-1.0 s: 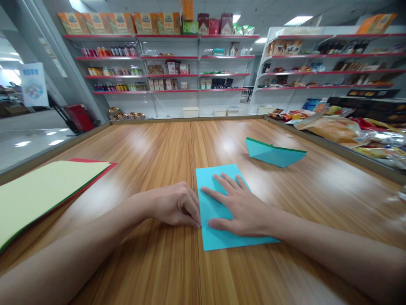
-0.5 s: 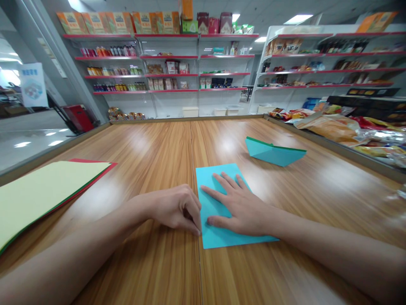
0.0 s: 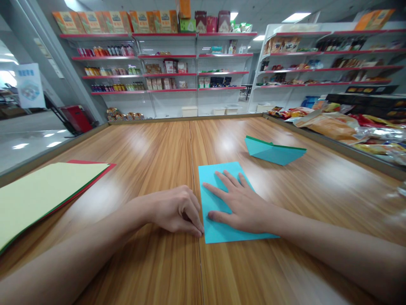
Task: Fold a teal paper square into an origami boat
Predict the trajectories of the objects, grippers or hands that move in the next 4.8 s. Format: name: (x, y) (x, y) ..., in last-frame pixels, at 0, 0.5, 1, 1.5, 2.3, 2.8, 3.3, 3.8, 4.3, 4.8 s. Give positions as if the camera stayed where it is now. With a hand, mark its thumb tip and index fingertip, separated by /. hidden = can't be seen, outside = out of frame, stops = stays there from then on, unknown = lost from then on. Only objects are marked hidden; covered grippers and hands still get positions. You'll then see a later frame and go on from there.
left hand: (200, 238)/(207, 240) (201, 238)/(207, 240) (201, 238)/(207, 241) (200, 239)/(207, 240) (201, 240)/(204, 240) (205, 236)/(204, 234) (220, 252)/(209, 232) (222, 237)/(229, 205) stops
right hand: (210, 219)/(206, 185) (218, 250)/(199, 198) unknown

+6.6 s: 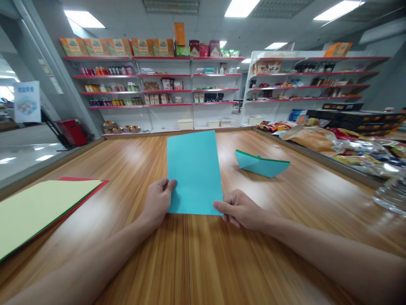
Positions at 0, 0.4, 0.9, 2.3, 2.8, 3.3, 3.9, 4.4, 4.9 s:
folded teal paper sheet: (193, 174) (198, 171) (194, 178) (206, 169) (201, 203) (201, 202) (198, 193) (212, 183) (229, 172)
left hand: (177, 180)/(175, 190) (172, 174)/(174, 190) (205, 202)/(200, 231) (185, 194)/(188, 206) (179, 187)/(178, 194) (174, 183)/(175, 192) (171, 175)/(172, 179) (180, 176)/(182, 180) (204, 207)/(200, 234)
right hand: (213, 203)/(226, 223) (214, 204)/(225, 225) (207, 221)/(220, 241) (231, 179)/(235, 194) (231, 178)/(229, 186) (231, 179)/(231, 189) (231, 180)/(230, 195) (182, 228)/(192, 248) (202, 201)/(206, 223)

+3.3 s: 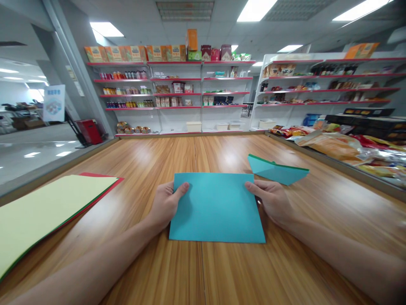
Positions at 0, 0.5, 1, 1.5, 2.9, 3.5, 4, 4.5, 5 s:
folded teal paper sheet: (216, 207) (213, 197) (229, 188) (247, 178) (208, 242) (197, 254) stops
left hand: (190, 185)/(189, 194) (187, 177)/(187, 181) (196, 178)/(197, 183) (223, 212)/(217, 239) (250, 302)/(268, 274) (234, 284)/(226, 218) (235, 289)/(228, 220) unknown
right hand: (247, 184)/(246, 195) (248, 186)/(247, 201) (200, 232)/(209, 254) (220, 205)/(223, 228) (228, 204)/(238, 213) (232, 251)/(247, 251) (232, 246)/(245, 248) (229, 240)/(239, 234) (228, 235)/(235, 228)

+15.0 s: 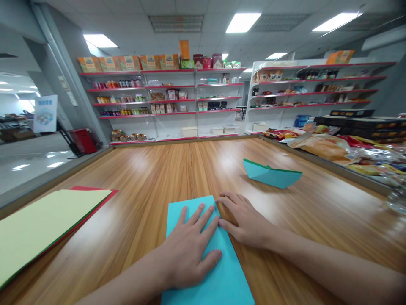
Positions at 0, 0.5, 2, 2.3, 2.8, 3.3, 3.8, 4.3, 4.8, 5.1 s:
folded teal paper sheet: (200, 247) (199, 249) (191, 266) (190, 279) (196, 277) (193, 281) (191, 273) (189, 275) (192, 269) (193, 265)
left hand: (223, 256)/(224, 219) (224, 269)/(227, 224) (213, 222)/(213, 221) (214, 225)/(209, 236) (206, 213)/(203, 226) (207, 217)/(204, 228) (204, 216)/(202, 225) (201, 215)/(201, 224) (189, 202)/(189, 211) (180, 196)/(181, 203)
right hand: (222, 220)/(217, 204) (224, 223)/(216, 206) (212, 231)/(225, 242) (210, 238)/(226, 254) (210, 236)/(228, 247) (212, 228)/(216, 238) (216, 237)/(218, 241) (216, 244)/(216, 243) (216, 245)/(215, 241) (218, 243)/(213, 235)

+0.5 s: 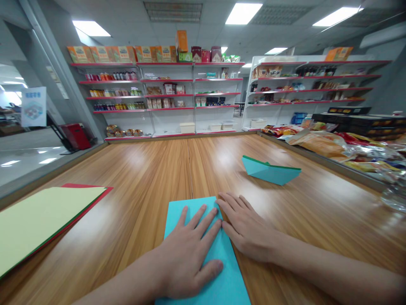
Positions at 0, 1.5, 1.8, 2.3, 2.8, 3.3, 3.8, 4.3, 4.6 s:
folded teal paper sheet: (198, 248) (190, 267) (189, 279) (195, 278) (192, 282) (190, 274) (188, 276) (191, 270) (192, 266)
left hand: (224, 269)/(226, 223) (212, 221)/(212, 219) (213, 224)/(208, 235) (205, 211)/(202, 224) (206, 215)/(203, 227) (203, 215)/(201, 224) (200, 214)/(200, 223) (187, 201)/(187, 209) (178, 194)/(179, 202)
right hand: (223, 221)/(214, 203) (211, 230)/(225, 240) (209, 237)/(225, 253) (209, 235)/(228, 246) (211, 227)/(215, 237) (215, 236)/(218, 240) (215, 243)/(215, 242) (215, 245)/(215, 240) (218, 243)/(212, 234)

